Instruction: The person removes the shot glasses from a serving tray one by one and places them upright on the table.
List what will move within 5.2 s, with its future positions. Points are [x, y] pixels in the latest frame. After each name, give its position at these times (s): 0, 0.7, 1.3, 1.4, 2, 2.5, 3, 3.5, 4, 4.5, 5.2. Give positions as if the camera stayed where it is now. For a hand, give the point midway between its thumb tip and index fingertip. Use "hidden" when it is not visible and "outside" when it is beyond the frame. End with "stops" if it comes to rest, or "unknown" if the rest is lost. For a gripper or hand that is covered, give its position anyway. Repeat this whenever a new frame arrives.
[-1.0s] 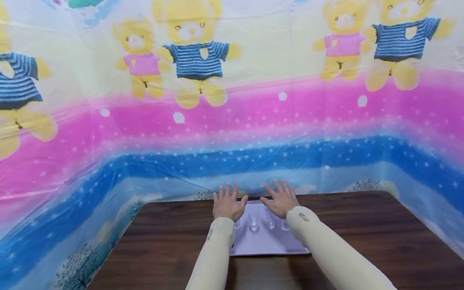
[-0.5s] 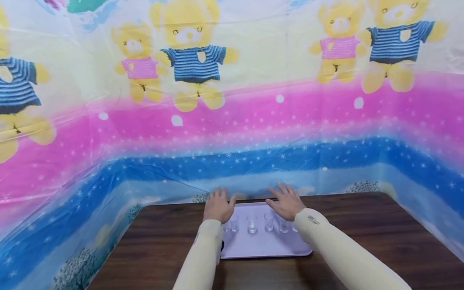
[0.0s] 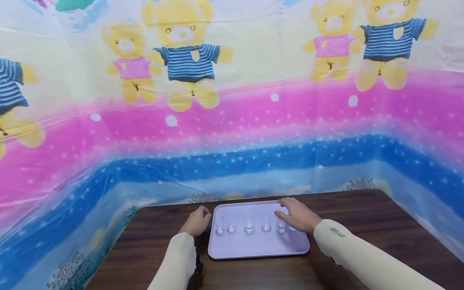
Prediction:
clear shot glass: [292, 226] [294, 221] [294, 210] [296, 205] [302, 198] [299, 198] stops
clear shot glass: [281, 225] [281, 225] [281, 225] [281, 225] [281, 225] [281, 225] [281, 225] [281, 225] [281, 223] [298, 204] [303, 206]
left hand: [207, 210] [209, 226] stops
right hand: [269, 203] [287, 212] [287, 203] [288, 200] [294, 192] [292, 192] [279, 198] [273, 212] [273, 214] [289, 201] [295, 200]

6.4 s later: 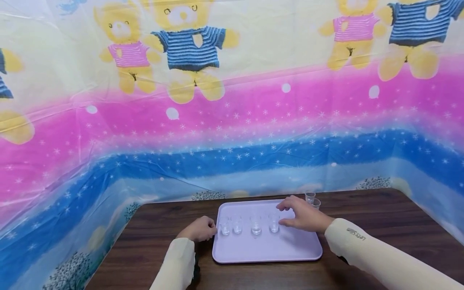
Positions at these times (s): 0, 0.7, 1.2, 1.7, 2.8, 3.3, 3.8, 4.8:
clear shot glass: [274, 224] [276, 222] [297, 216] [316, 216] [320, 218] stops
right hand: [272, 212] [270, 214] [289, 210] [308, 210] [311, 208] [297, 204] [274, 206] [251, 216]

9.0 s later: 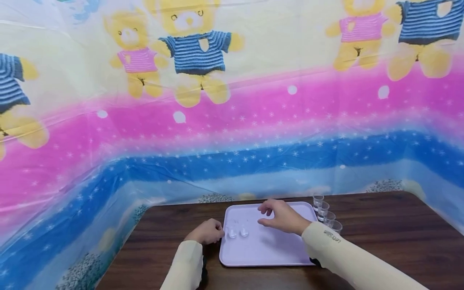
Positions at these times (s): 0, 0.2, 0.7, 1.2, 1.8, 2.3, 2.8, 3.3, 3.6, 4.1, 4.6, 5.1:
clear shot glass: [244, 229] [244, 229] [245, 228] [256, 227] [277, 225] [304, 223] [323, 227] [341, 240] [343, 244] [345, 245] [340, 246] [340, 246]
right hand: [252, 214] [244, 217] [238, 219] [250, 219] [270, 217] [295, 214] [313, 219] [331, 230] [333, 234] [333, 234] [315, 221] [281, 211]

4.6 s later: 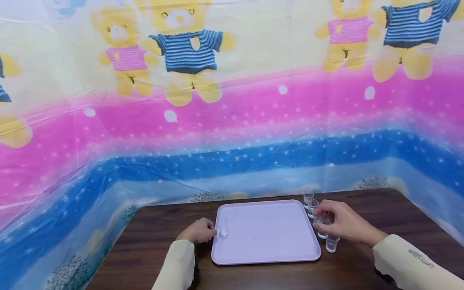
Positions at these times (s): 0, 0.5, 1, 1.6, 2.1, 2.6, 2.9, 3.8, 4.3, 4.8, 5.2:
clear shot glass: [224, 229] [224, 229] [224, 229] [224, 229] [224, 229] [224, 228] [223, 227] [252, 227] [269, 229] [286, 232] [302, 240]
right hand: [305, 218] [272, 209] [255, 210] [236, 214] [223, 219] [217, 220] [217, 219] [245, 219] [261, 221] [278, 223] [294, 231]

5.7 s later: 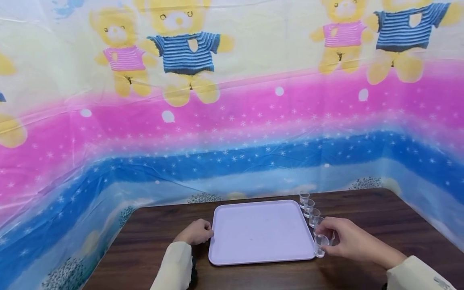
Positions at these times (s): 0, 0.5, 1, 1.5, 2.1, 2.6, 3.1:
clear shot glass: [320, 246] [334, 255] [336, 255] [333, 265] [333, 265] hidden hidden
left hand: [208, 231] [208, 231] [208, 231] [209, 210] [229, 195] [213, 194] [205, 206]
right hand: [311, 236] [323, 244] [324, 244] [300, 207] [265, 191] unknown

